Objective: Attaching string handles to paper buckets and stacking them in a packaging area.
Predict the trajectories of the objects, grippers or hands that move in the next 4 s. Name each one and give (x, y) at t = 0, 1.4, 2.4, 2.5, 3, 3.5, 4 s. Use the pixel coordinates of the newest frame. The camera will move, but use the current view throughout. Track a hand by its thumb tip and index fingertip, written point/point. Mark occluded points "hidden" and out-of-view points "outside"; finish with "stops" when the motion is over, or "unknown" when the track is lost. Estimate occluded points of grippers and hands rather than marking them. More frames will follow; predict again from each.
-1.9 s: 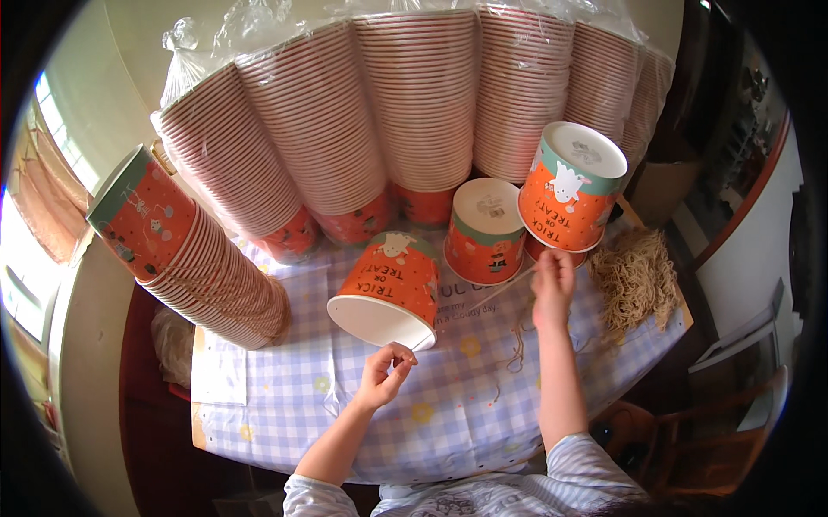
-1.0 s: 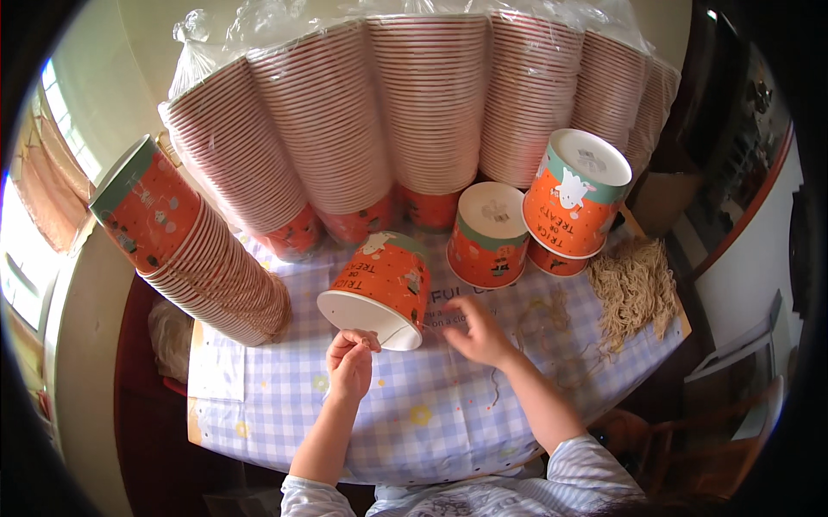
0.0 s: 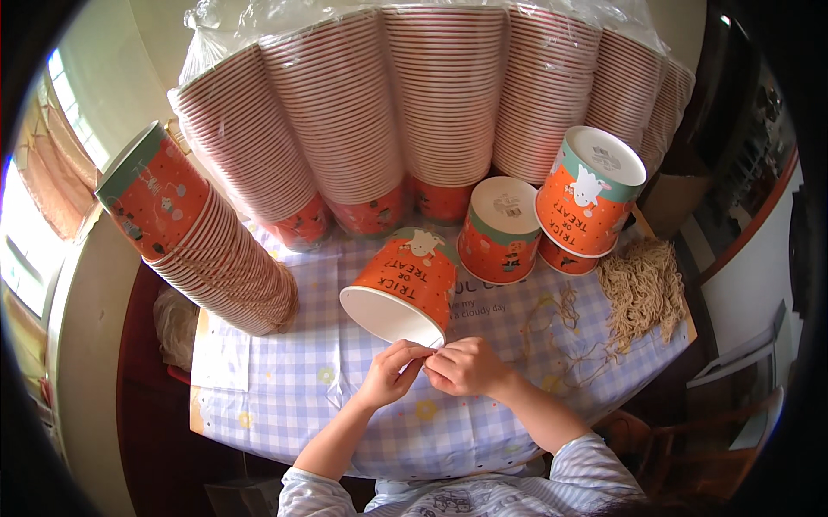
orange Halloween paper bucket: (401, 287) (393, 285) (379, 280) (376, 280) (353, 287) (374, 318) (378, 315)
piece of twine string: (432, 349) (424, 349) (424, 340) (423, 339) (414, 298) (427, 314) (426, 307)
left hand: (420, 361)/(430, 350) (414, 351)/(417, 348) (418, 355)/(416, 351) (418, 352)/(416, 348) (404, 304)/(403, 298) (408, 306)/(411, 305) (398, 292)/(401, 288)
right hand: (430, 367)/(441, 367) (434, 359)/(432, 352) (428, 349)/(436, 338) (418, 350)/(429, 338) (411, 312)/(419, 310) (445, 310)/(451, 329) (480, 247)/(477, 257)

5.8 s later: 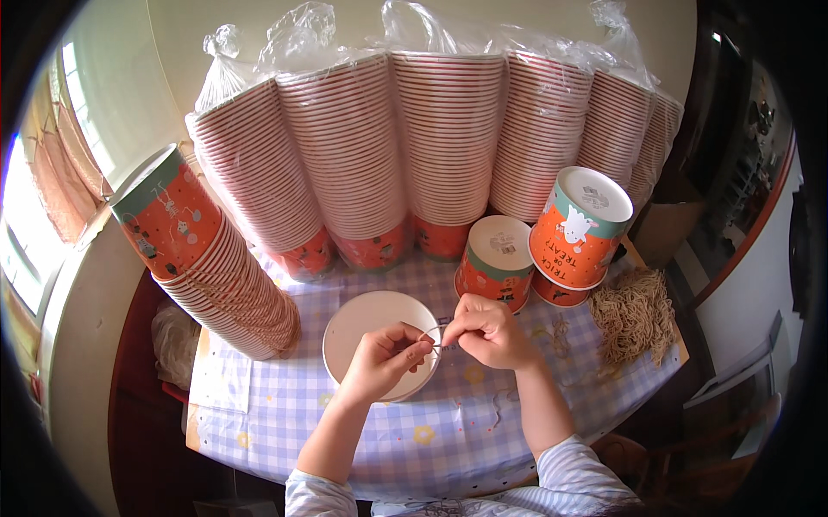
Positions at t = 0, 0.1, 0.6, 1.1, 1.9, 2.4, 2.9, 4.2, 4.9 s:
piece of twine string: (436, 340) (431, 336) (435, 330) (423, 345) (422, 330) (421, 329) (423, 334) (429, 339) (427, 346)
left hand: (427, 345)/(428, 347) (423, 344)/(424, 344) (421, 342)/(415, 343) (415, 344)/(402, 339) (416, 341)/(403, 332) (428, 353)/(425, 349) (410, 339)/(413, 331) (421, 350)/(420, 345) (414, 348)/(417, 348)
right hand: (454, 332)/(442, 331) (452, 333)/(441, 332) (454, 329)/(455, 325) (428, 376)/(429, 365) (428, 336)/(430, 332) (426, 339)/(426, 337) (430, 337)/(429, 334) (435, 334)/(433, 326) (438, 341)/(430, 332)

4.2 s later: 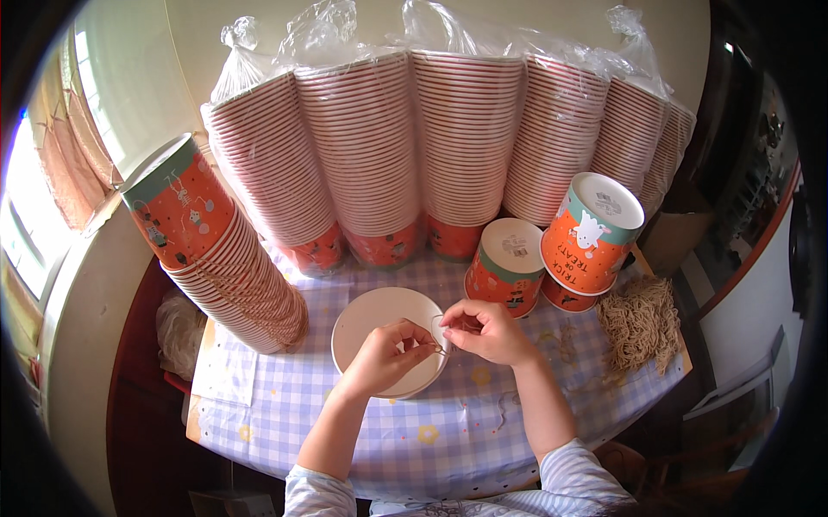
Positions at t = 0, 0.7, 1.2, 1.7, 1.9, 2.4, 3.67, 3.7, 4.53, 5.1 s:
piece of twine string: (439, 339) (438, 345) (438, 348) (437, 336) (435, 343) (439, 344) (433, 347) (432, 347) (444, 350) (459, 354)
left hand: (431, 349)/(429, 344) (424, 348)/(427, 348) (429, 344)/(435, 343) (431, 343)/(429, 342) (425, 338)/(424, 339) (428, 341)/(428, 342) (414, 336)/(412, 337) (414, 336)/(413, 338) (436, 357)/(430, 350) (439, 361)/(437, 359)
right hand: (445, 334)/(444, 326) (449, 341)/(441, 332) (440, 344)/(442, 339) (445, 334)/(449, 328) (441, 338)/(443, 332) (444, 333)/(444, 331) (442, 339)/(447, 340) (441, 341)/(446, 341) (444, 341)/(446, 322) (468, 344)/(486, 330)

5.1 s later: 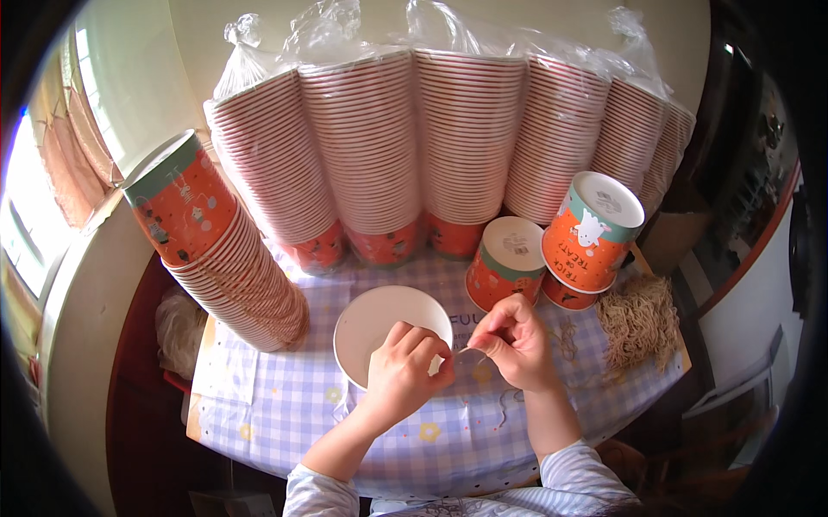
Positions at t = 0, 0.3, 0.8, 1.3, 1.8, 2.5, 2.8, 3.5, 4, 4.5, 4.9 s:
orange Halloween paper bucket: (392, 339) (391, 338) (370, 329) (361, 310) (360, 312) (362, 310) (361, 310) (362, 308) (389, 307) (427, 342) (412, 343)
piece of twine string: (463, 350) (493, 377) (457, 416) (423, 369) (419, 384) (436, 391) (433, 388) (434, 393) (443, 336) (489, 363) (499, 328)
left hand: (442, 358)/(441, 355) (449, 364)/(449, 362) (425, 353)/(424, 349) (402, 336)/(397, 329) (397, 347)/(391, 342) (395, 343)/(389, 341) (395, 343)/(391, 339) (389, 345)/(387, 339) (372, 341)/(384, 338) (359, 356)/(376, 363) (338, 353)/(359, 360)
right hand: (472, 340)/(490, 326) (520, 385)/(547, 371) (491, 473)/(481, 473) (442, 438)/(428, 433) (411, 345)/(406, 335) (402, 337)/(401, 338) (409, 333)/(408, 334) (402, 335)/(401, 335) (456, 334)/(455, 338) (614, 334)/(596, 348) (541, 273)/(519, 267)

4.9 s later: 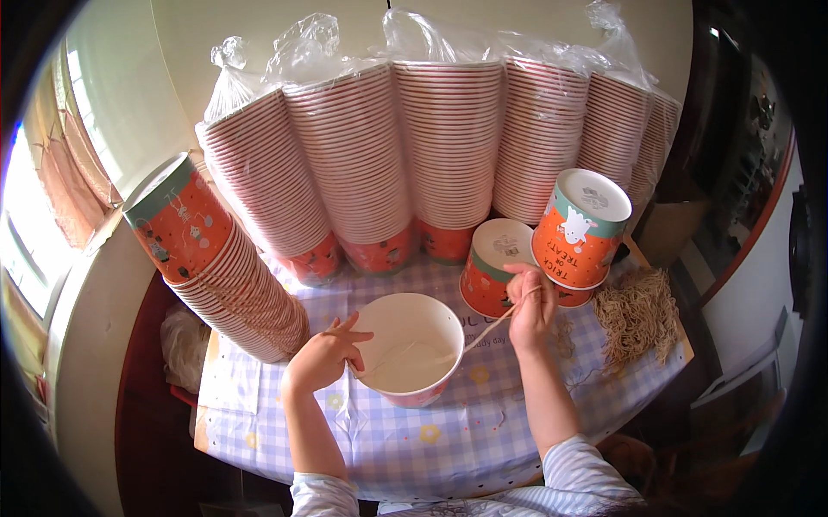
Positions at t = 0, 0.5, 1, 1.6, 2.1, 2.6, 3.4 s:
orange Halloween paper bucket: (406, 348) (408, 353) (401, 343) (466, 320) (462, 319) (459, 318) (455, 321)
piece of twine string: (489, 330) (448, 345) (465, 360) (514, 392) (527, 387) (513, 389) (509, 386)
left hand: (337, 360)/(357, 366) (419, 357)/(412, 347) (443, 380)/(436, 379) (451, 390)/(452, 389) unknown
right hand: (528, 273)/(506, 269) (514, 268)/(498, 300) (528, 277)/(499, 305) (595, 318)/(561, 344) (582, 301)/(555, 337) (575, 299)/(550, 338) (580, 293)/(557, 332)

